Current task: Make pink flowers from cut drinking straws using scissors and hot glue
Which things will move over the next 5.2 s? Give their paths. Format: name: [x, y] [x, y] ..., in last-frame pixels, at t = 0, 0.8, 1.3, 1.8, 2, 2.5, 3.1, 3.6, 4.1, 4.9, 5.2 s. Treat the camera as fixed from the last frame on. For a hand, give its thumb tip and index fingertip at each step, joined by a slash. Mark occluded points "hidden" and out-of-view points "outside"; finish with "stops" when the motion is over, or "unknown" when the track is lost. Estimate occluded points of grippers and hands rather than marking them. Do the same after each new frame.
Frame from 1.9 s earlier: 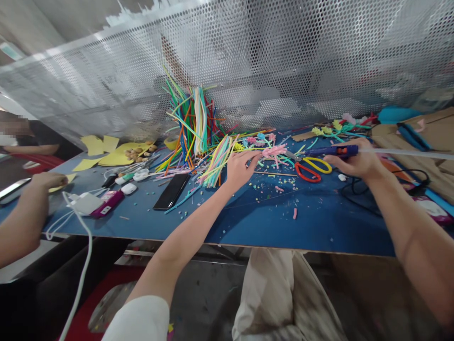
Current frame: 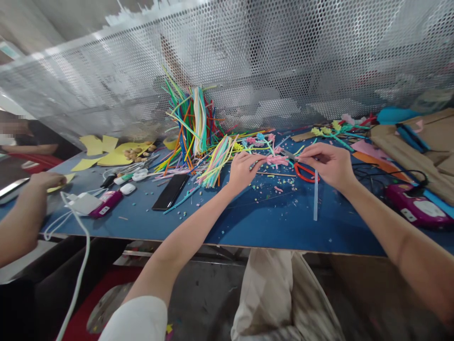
pink flower on a stem: [277, 160] [279, 162] [279, 163] [280, 163] [278, 159] [276, 156] [275, 156] [279, 158] [287, 187] [276, 167] [277, 161]
left hand: [265, 162]/[266, 159] [267, 164]/[270, 160] [266, 164]/[270, 160] [266, 164]/[269, 160] [264, 162]/[266, 158] [263, 159]/[262, 157] [262, 159]/[262, 157] [270, 166]/[268, 163] [275, 176]/[278, 177] [266, 171]/[269, 161] [266, 163]/[268, 158]
right hand: [301, 160]/[301, 160] [295, 165]/[297, 166] [294, 166]/[296, 167] [295, 167]/[296, 165] [308, 157]/[303, 150] [311, 161]/[312, 166] [299, 163]/[300, 163] [294, 165]/[293, 171] [284, 176]/[283, 181] [309, 172]/[311, 165] [305, 174]/[309, 171]

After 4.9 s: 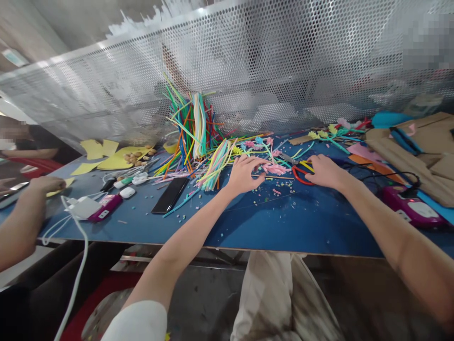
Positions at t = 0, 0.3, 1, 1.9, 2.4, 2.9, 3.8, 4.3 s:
pink flower on a stem: [275, 170] [275, 164] [262, 151] [264, 155] [265, 156] [265, 157] [270, 156] [277, 163]
left hand: [265, 174]/[267, 164] [265, 167]/[266, 162] [250, 155]/[252, 156] [251, 157]/[255, 157] [254, 158]/[256, 157] [253, 158]/[256, 158] [257, 160]/[259, 156] [264, 166]/[265, 163]

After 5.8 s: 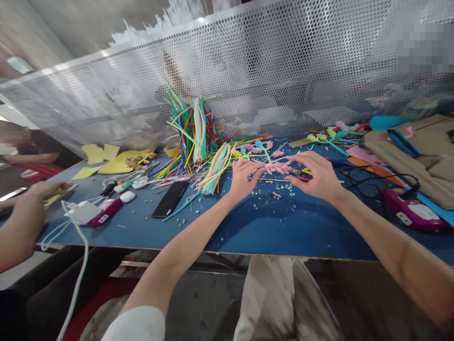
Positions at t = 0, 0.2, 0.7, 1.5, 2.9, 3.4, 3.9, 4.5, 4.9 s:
right hand: [288, 178]/[288, 160] [288, 176]/[288, 164] [289, 174]/[289, 165] [293, 172]/[293, 171] [294, 170]/[291, 169] [290, 169]/[291, 170] [293, 167]/[292, 169] [307, 158]/[305, 162] [316, 157]/[316, 165]

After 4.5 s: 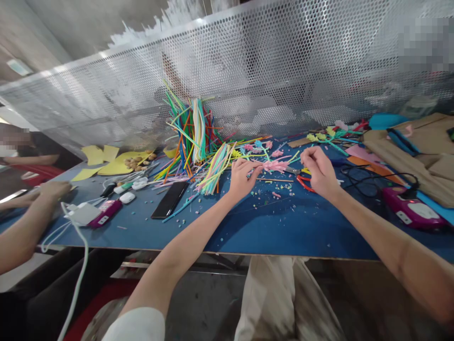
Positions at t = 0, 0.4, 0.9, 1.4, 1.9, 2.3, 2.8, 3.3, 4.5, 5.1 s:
blue hot glue gun: hidden hidden hidden hidden hidden hidden hidden hidden [325, 160] [360, 127]
right hand: [306, 158]/[305, 161] [315, 157]/[316, 165] [294, 169]/[295, 161] [294, 169]/[298, 163] [293, 173]/[302, 162] [292, 177]/[301, 165] [295, 171]/[300, 162] [298, 163]/[293, 165] [325, 166]/[322, 157] [354, 141]/[371, 128]

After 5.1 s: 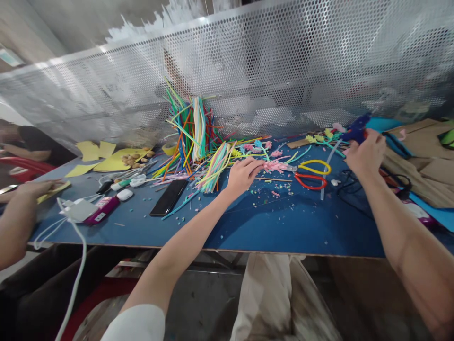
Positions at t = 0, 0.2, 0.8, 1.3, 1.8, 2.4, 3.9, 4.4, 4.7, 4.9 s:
pink flower on a stem: [275, 166] [275, 166] [273, 166] [274, 168] [274, 169] [275, 170] [268, 159] [270, 160] [272, 164] [273, 167]
blue hot glue gun: [357, 130] [389, 124] [346, 138] [328, 155] [324, 159] [324, 159] [334, 166] stops
short pink straw piece: [275, 194] [275, 194] [275, 194] [275, 194] [275, 194] [275, 194] [275, 193] [280, 177] [289, 164] [287, 164]
left hand: [262, 168]/[265, 163] [262, 167]/[264, 163] [260, 166]/[259, 168] [261, 167]/[260, 172] [262, 168]/[260, 172] [262, 167]/[260, 171] [256, 161]/[255, 167] [257, 162]/[256, 168] [260, 165]/[259, 168] [261, 166]/[261, 170]
right hand: [350, 143]/[367, 131] [375, 139]/[394, 123] [333, 148]/[327, 154] [318, 163]/[321, 174] [314, 165]/[319, 176] [314, 165]/[322, 178] [273, 193]/[276, 194] [283, 176]/[279, 178] [295, 163]/[293, 163] [293, 164]/[292, 165]

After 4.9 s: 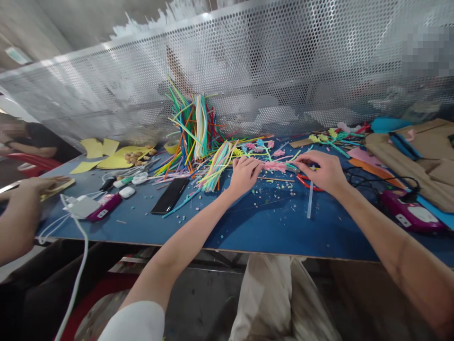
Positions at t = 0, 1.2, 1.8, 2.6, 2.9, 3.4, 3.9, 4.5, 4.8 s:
pink flower on a stem: [275, 167] [277, 170] [275, 167] [272, 162] [269, 160] [264, 152] stops
red and yellow scissors: [304, 176] [304, 176] [304, 176] [304, 175] [304, 175] [303, 176] [299, 158] [310, 163] [327, 146]
left hand: [263, 166]/[262, 169] [264, 167]/[262, 172] [262, 165]/[262, 170] [259, 162]/[260, 164] [258, 161]/[257, 163] [251, 156]/[252, 159] [249, 155]/[250, 161] stops
right hand: [296, 164]/[295, 165] [294, 170]/[291, 173] [297, 173]/[296, 169] [307, 180]/[303, 170] [307, 179]/[305, 170] [309, 178]/[307, 172] [300, 164]/[303, 154] [307, 169]/[319, 164] [316, 155]/[331, 150]

